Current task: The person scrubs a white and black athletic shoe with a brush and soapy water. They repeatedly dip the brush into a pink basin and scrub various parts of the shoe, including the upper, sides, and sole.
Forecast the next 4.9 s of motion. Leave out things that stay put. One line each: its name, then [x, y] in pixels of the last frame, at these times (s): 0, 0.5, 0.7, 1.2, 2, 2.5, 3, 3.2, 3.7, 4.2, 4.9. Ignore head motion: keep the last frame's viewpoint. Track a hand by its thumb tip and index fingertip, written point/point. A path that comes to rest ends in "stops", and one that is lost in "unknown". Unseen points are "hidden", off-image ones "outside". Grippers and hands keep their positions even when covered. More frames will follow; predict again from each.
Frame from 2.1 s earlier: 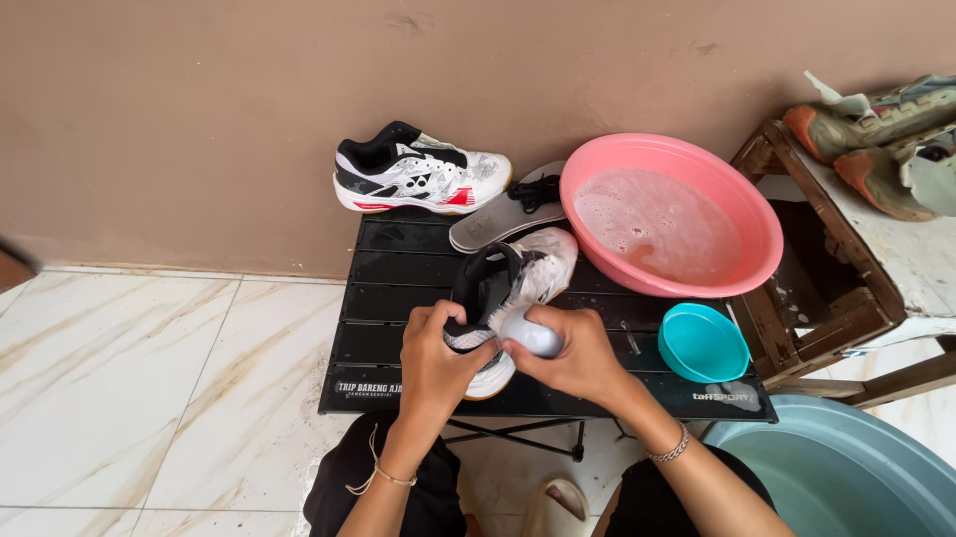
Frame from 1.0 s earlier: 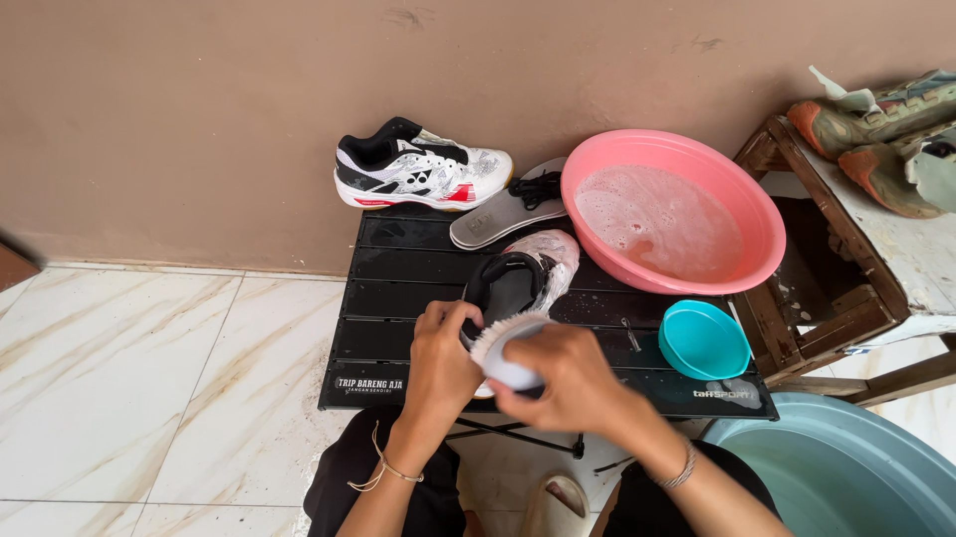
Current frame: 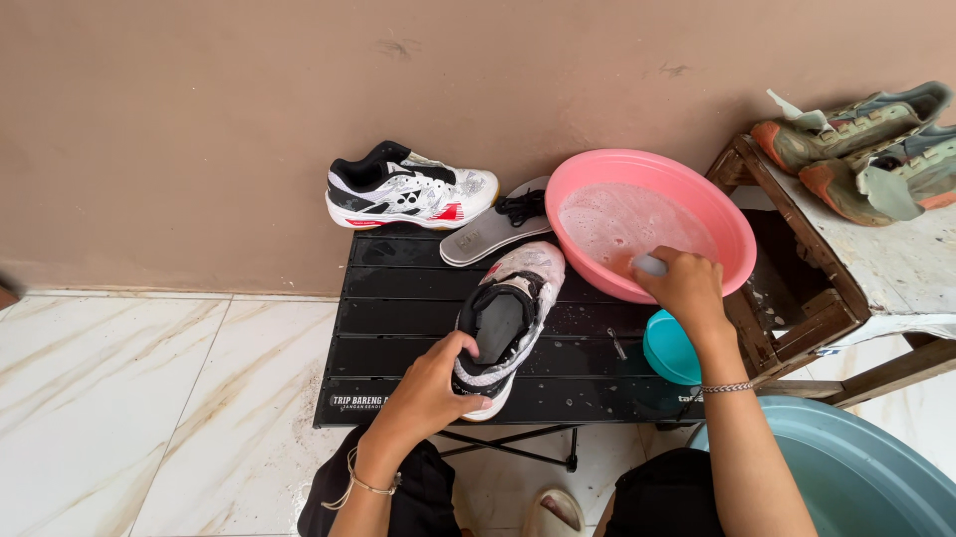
white and black athletic shoe: [509, 321] [491, 319] [488, 323] [496, 314] [499, 321] [496, 319] [486, 312] [486, 308] [481, 309] stops
pale blue scrub brush: [650, 265] [624, 261] [558, 314] [539, 343] [544, 363] [559, 337] [510, 368] [515, 361] [513, 364] [487, 397] [485, 400]
left hand: [482, 405]/[474, 366] [497, 348]/[456, 325] [511, 351]/[468, 326] [525, 357]/[477, 333] [518, 383]/[484, 350] [522, 383]/[485, 371] [459, 314]/[459, 354] [461, 315]/[462, 358] [456, 317]/[442, 360] [446, 304]/[435, 353] [446, 301]/[441, 350]
right hand: [637, 267]/[650, 273] [601, 263]/[621, 267] [536, 331]/[563, 322] [519, 355]/[567, 357] [522, 383]/[549, 375] [540, 350]/[581, 354] [492, 390]/[513, 388] [493, 382]/[518, 384] [494, 378]/[518, 381] [453, 435]/[485, 427] [454, 443]/[490, 436]

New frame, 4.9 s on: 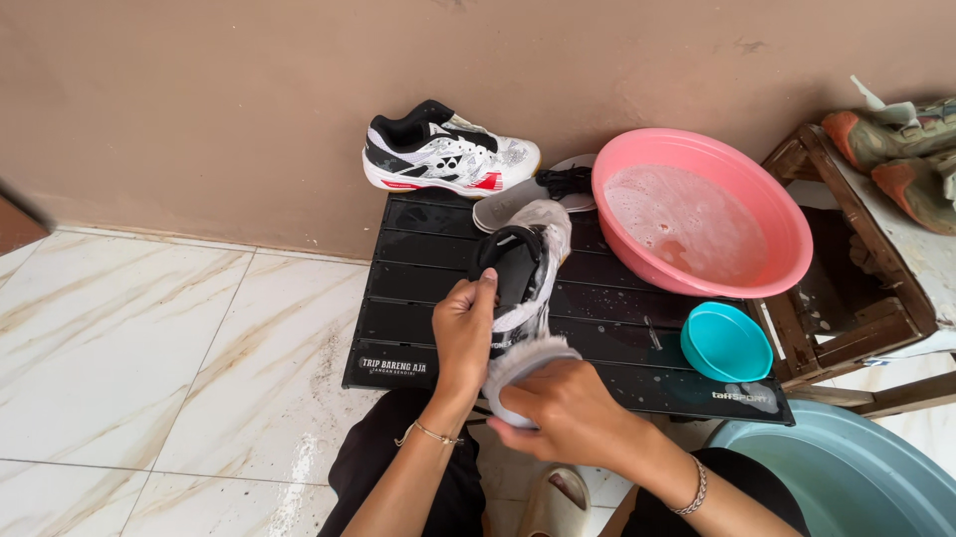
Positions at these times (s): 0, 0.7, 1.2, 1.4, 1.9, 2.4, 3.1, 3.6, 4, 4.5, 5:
white and black athletic shoe: [524, 283] [536, 294] [544, 303] [544, 291] [555, 299] [549, 296] [550, 302] [546, 301] stops
pale blue scrub brush: [527, 379] [555, 336] [540, 378] [558, 330] [534, 372] [563, 331] [525, 376] [565, 320] [572, 310] [525, 380] [547, 370]
left hand: [492, 274]/[484, 324] [473, 281]/[480, 309] [480, 286]/[486, 311] [491, 291]/[496, 312] [503, 299]/[506, 328] [504, 294]/[507, 323] [488, 292]/[491, 320] [504, 292]/[508, 322] [498, 291]/[502, 326] [479, 289]/[485, 322] [461, 290]/[465, 324]
right hand: [492, 419]/[530, 415] [529, 349]/[559, 355] [511, 403]/[535, 390] [531, 338]/[555, 341] [509, 396]/[546, 398] [540, 338]/[571, 350] [500, 393]/[531, 395] [539, 321]/[572, 334] [542, 319]/[570, 316] [496, 409]/[518, 394] [519, 398]/[535, 379]

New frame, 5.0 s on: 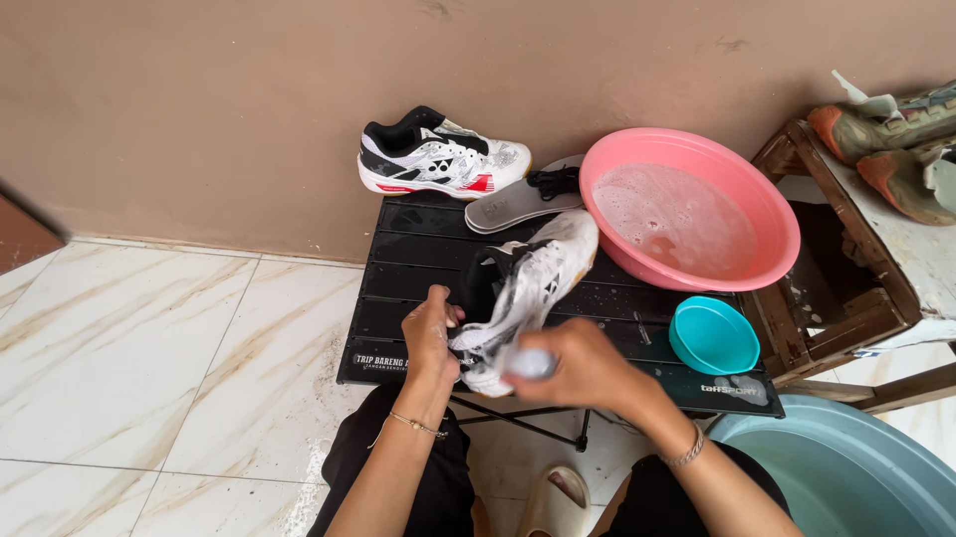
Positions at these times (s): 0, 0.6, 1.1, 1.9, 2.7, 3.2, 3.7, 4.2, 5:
white and black athletic shoe: [526, 295] [517, 291] [516, 294] [513, 294] [508, 289] [517, 290] [524, 294] [518, 287] [518, 265]
pale blue scrub brush: [526, 361] [556, 307] [556, 310] [565, 292] [549, 306] [511, 345] [496, 383] [519, 374] [571, 323]
left hand: [447, 288]/[451, 321] [498, 337]/[441, 325] [508, 319]/[461, 309] [495, 306]/[455, 308] [484, 296]/[449, 302] [482, 297]/[450, 298] [488, 310]/[464, 295] [478, 300]/[474, 295] [522, 295]/[480, 288]
right hand: [500, 388]/[515, 370] [530, 312]/[557, 318] [535, 318]/[558, 313] [543, 292]/[568, 300] [518, 314]/[541, 318] [482, 365]/[504, 346] [464, 418]/[490, 411] [491, 401]/[515, 402] [541, 327]/[572, 327]

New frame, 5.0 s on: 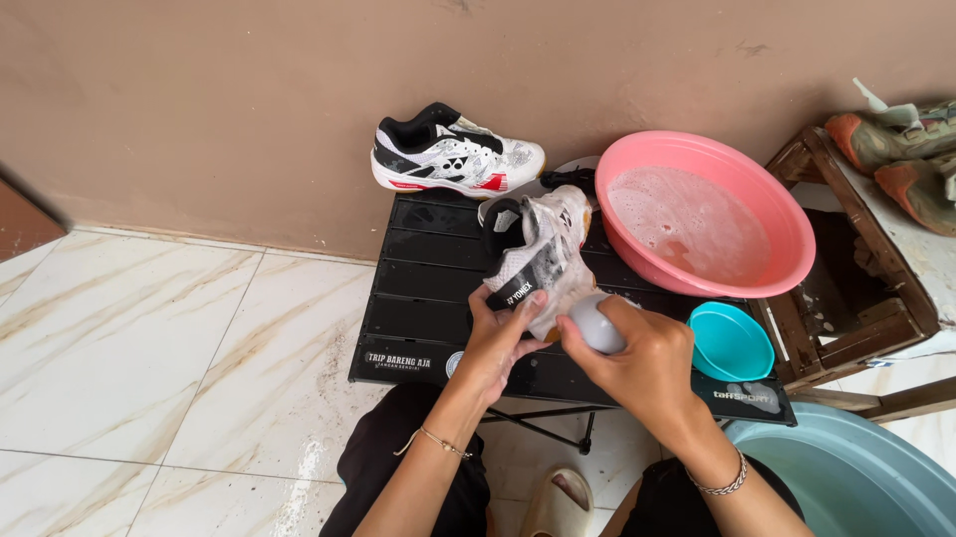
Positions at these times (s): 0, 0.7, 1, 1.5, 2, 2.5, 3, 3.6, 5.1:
white and black athletic shoe: [539, 261] [554, 272] [562, 273] [559, 285] [567, 270] [550, 285] stops
pale blue scrub brush: [596, 322] [560, 352] [563, 356] [594, 319] [584, 316] [598, 301] [697, 244] [621, 270] [585, 275]
left hand: [544, 292]/[497, 284] [540, 291]/[526, 294] [543, 292]/[524, 291] [547, 301]/[519, 287] [542, 296]/[523, 279] [551, 334]/[505, 282] [555, 344]/[501, 291] [564, 337]/[504, 277] [561, 340]/[511, 267]
right hand: [565, 325]/[597, 327] [526, 371]/[552, 363] [536, 376]/[564, 372] [566, 318]/[597, 325] [553, 324]/[580, 331] [573, 304]/[600, 302] [672, 250]/[705, 237] [587, 287]/[611, 262] [565, 290]/[587, 270]

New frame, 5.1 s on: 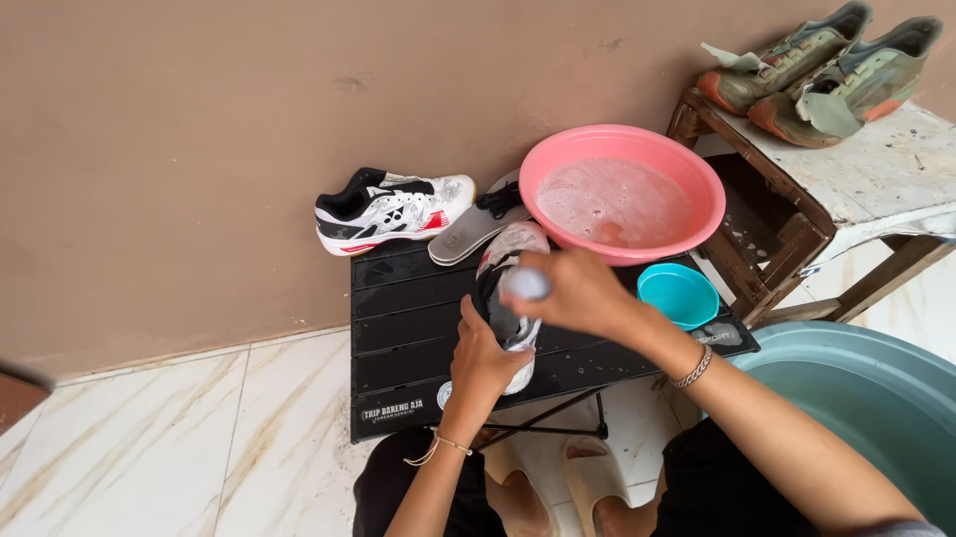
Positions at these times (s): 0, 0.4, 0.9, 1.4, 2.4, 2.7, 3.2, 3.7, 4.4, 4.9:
white and black athletic shoe: [506, 301] [513, 294] [520, 292] [526, 309] [518, 323] [522, 325] [525, 320] [505, 321] [491, 306] [493, 307]
pale blue scrub brush: [523, 285] [535, 326] [558, 269] [543, 266] [515, 294] [517, 293] [531, 282] [617, 204] [572, 313] [541, 331]
left hand: [525, 347]/[464, 297] [531, 362]/[495, 330] [563, 351]/[523, 334] [507, 270]/[511, 246] [501, 259]/[511, 256] [506, 263]/[517, 264] [505, 284]/[497, 267] [490, 289]/[500, 269] [543, 310]/[545, 290] [539, 303]/[543, 286]
right hand: [510, 303]/[524, 280] [524, 343]/[543, 325] [544, 275]/[563, 260] [522, 278]/[536, 256] [508, 315]/[514, 294] [508, 318]/[516, 301] [523, 299]/[528, 279] [603, 214]/[626, 200] [572, 333]/[564, 312] [531, 350]/[543, 336]

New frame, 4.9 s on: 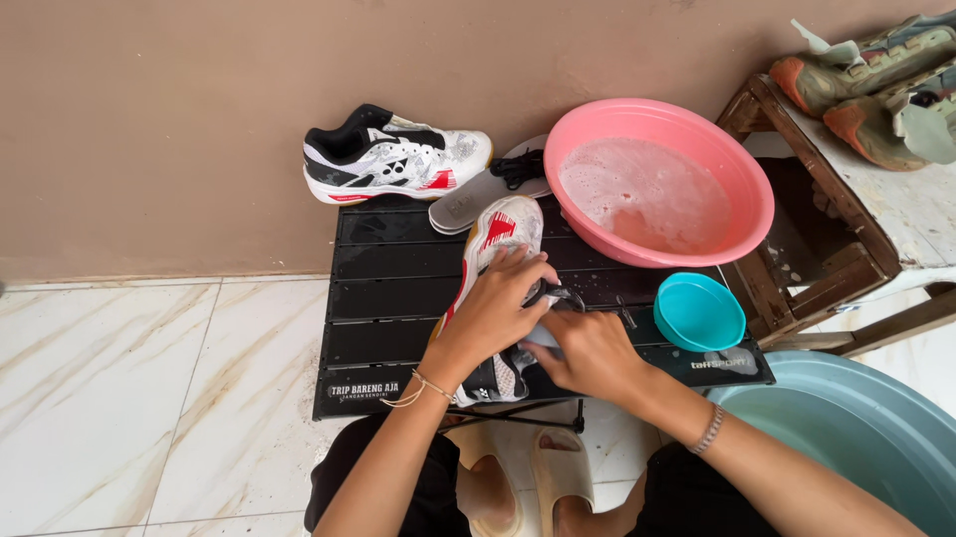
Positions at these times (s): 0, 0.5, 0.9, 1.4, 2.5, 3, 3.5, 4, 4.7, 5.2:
white and black athletic shoe: [494, 295] [500, 295] [501, 294] [506, 298] [509, 298] [510, 297] [498, 299] [487, 273] [482, 259] [492, 268]
pale blue scrub brush: [544, 330] [541, 318] hidden hidden [522, 318] [530, 318] [540, 318] [570, 286] [559, 226] [610, 295]
left hand: [548, 300]/[557, 281] [548, 297]/[559, 276] [542, 288]/[554, 267] [553, 289]/[566, 275] [544, 274]/[555, 258] [558, 283]/[567, 271] [501, 245]/[511, 230] [451, 253]/[446, 235] [526, 286]/[526, 258] [552, 277]/[550, 266]
right hand: [530, 350]/[545, 336] [533, 328]/[552, 329] [521, 334]/[531, 315] [511, 331]/[517, 322] [507, 332]/[538, 323] [511, 341]/[528, 329] [524, 336]/[539, 320] [542, 296]/[555, 287] [552, 282]/[543, 236] [600, 311]/[604, 292]

